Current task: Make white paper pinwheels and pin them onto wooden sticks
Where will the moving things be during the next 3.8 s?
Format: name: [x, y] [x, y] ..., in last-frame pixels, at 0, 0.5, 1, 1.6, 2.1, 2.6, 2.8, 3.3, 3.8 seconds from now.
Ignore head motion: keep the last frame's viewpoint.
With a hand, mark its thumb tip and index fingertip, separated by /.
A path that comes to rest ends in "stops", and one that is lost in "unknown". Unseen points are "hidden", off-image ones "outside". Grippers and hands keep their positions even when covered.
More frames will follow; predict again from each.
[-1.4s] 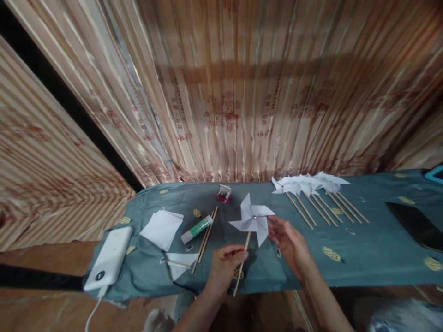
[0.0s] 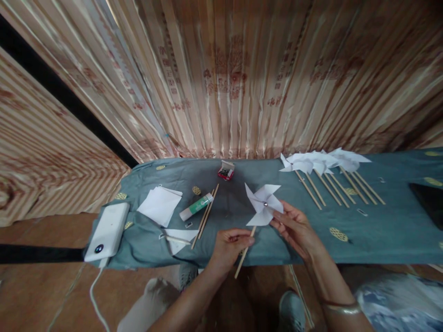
right hand: [273, 212]/[269, 201] [280, 207]/[274, 208] [273, 213]/[272, 218] [263, 218]/[261, 223] [296, 204]/[294, 210] [288, 206]/[286, 207] [287, 207]/[284, 207] [280, 211]/[276, 205] [272, 215]/[270, 207]

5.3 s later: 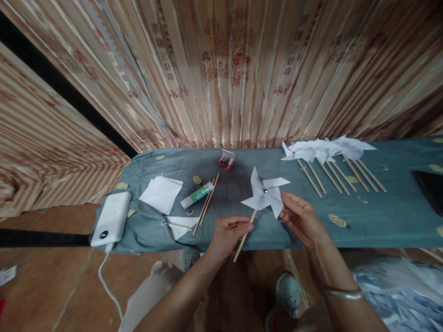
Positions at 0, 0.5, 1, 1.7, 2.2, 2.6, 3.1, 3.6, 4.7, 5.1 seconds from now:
right hand: [281, 197]/[277, 195] [278, 198]/[274, 195] [273, 202]/[271, 198] [291, 193]/[284, 194] [285, 196]/[281, 198] [281, 198]/[276, 195] [276, 200]/[272, 196] [281, 198]/[273, 195] [277, 201]/[272, 199] [274, 204]/[270, 199]

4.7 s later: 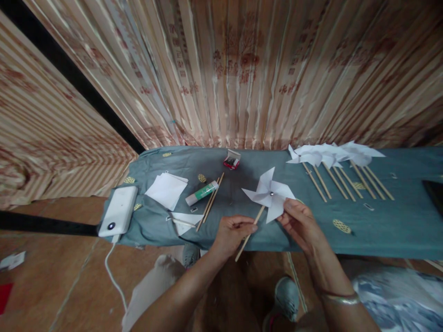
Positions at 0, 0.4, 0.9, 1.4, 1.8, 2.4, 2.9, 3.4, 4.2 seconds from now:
white paper pinwheel on a wooden stick: [269, 197] [269, 197] [268, 195] [266, 194] [265, 192] [265, 189] [268, 191] [266, 189] [268, 183]
left hand: [262, 228]/[257, 225] [262, 227]/[257, 225] [261, 226]/[256, 222] [259, 224]/[255, 221] [259, 224]/[254, 221] [259, 221]/[254, 218] [264, 223]/[259, 219] [263, 221]/[259, 218] [265, 213]/[259, 211]
right hand: [283, 203]/[277, 200] [280, 205]/[275, 200] [284, 202]/[278, 199] [291, 199]/[287, 201] [286, 202]/[284, 203] [271, 207]/[273, 211] [265, 209]/[263, 204] [275, 208]/[271, 211] [290, 188]/[288, 190]

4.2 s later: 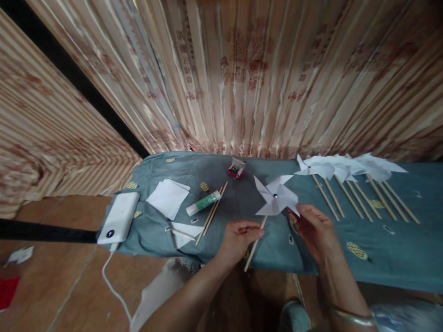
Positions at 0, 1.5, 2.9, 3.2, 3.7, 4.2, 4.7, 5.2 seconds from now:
white paper pinwheel on a wooden stick: [273, 199] [269, 192] [280, 203] [281, 204] [283, 207] [284, 210] [267, 218] [268, 217]
left hand: [269, 233]/[264, 229] [266, 223]/[262, 219] [274, 235]/[268, 232] [273, 234]/[268, 232] [278, 240]/[271, 236] [274, 237]/[267, 230] [262, 219]/[260, 220] [258, 214]/[259, 220]
right hand: [299, 207]/[296, 207] [281, 207]/[283, 214] [293, 204]/[291, 207] [295, 204]/[292, 207] [287, 205]/[287, 200] [288, 207]/[287, 201] [269, 216]/[267, 209] [270, 214]/[268, 209]

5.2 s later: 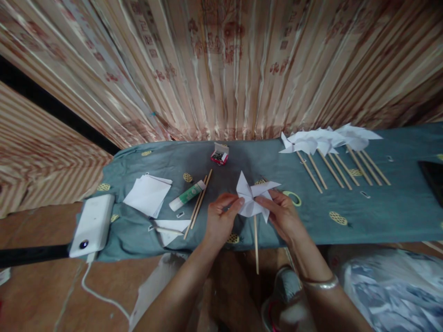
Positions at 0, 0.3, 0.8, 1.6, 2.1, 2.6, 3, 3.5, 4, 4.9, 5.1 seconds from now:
white paper pinwheel on a wooden stick: [254, 201] [254, 200] [265, 184] [285, 159] [277, 161] [279, 161] [274, 160] [265, 156] [270, 163] stops
left hand: [243, 200]/[246, 206] [242, 198]/[244, 205] [257, 206]/[249, 194] [264, 211]/[260, 212] [261, 209]/[258, 210] [260, 209]/[257, 209] [259, 208]/[256, 208] stops
right hand: [255, 199]/[253, 193] [255, 199]/[253, 194] [259, 188]/[259, 184] [279, 172]/[278, 175] [275, 178]/[275, 179] [268, 182]/[266, 182] [282, 175]/[275, 178] [271, 181]/[268, 186] [278, 177]/[270, 182] [270, 184]/[266, 189] [270, 184]/[266, 189]

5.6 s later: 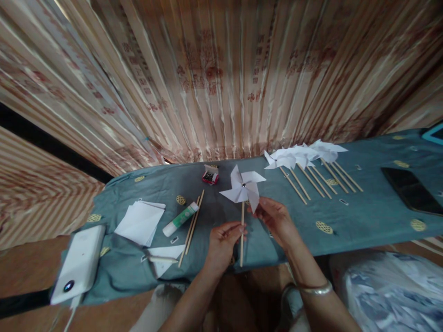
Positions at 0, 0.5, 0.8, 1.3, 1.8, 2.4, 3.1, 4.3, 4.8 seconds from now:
white paper pinwheel on a wooden stick: [244, 190] [235, 186] [233, 187] [273, 158] [271, 161] [268, 164] [262, 171] stops
left hand: [247, 225]/[247, 225] [243, 220]/[246, 221] [244, 221]/[245, 222] [253, 234]/[251, 225] [258, 241]/[259, 233] [260, 243]/[261, 236] [240, 250]/[242, 254] outside [155, 231]/[148, 219]
right hand: [259, 200]/[253, 207] [239, 218]/[240, 221] [237, 218]/[239, 222] [280, 179]/[281, 185] [280, 178]/[281, 182] [278, 178]/[279, 180] [235, 227]/[234, 217] stops

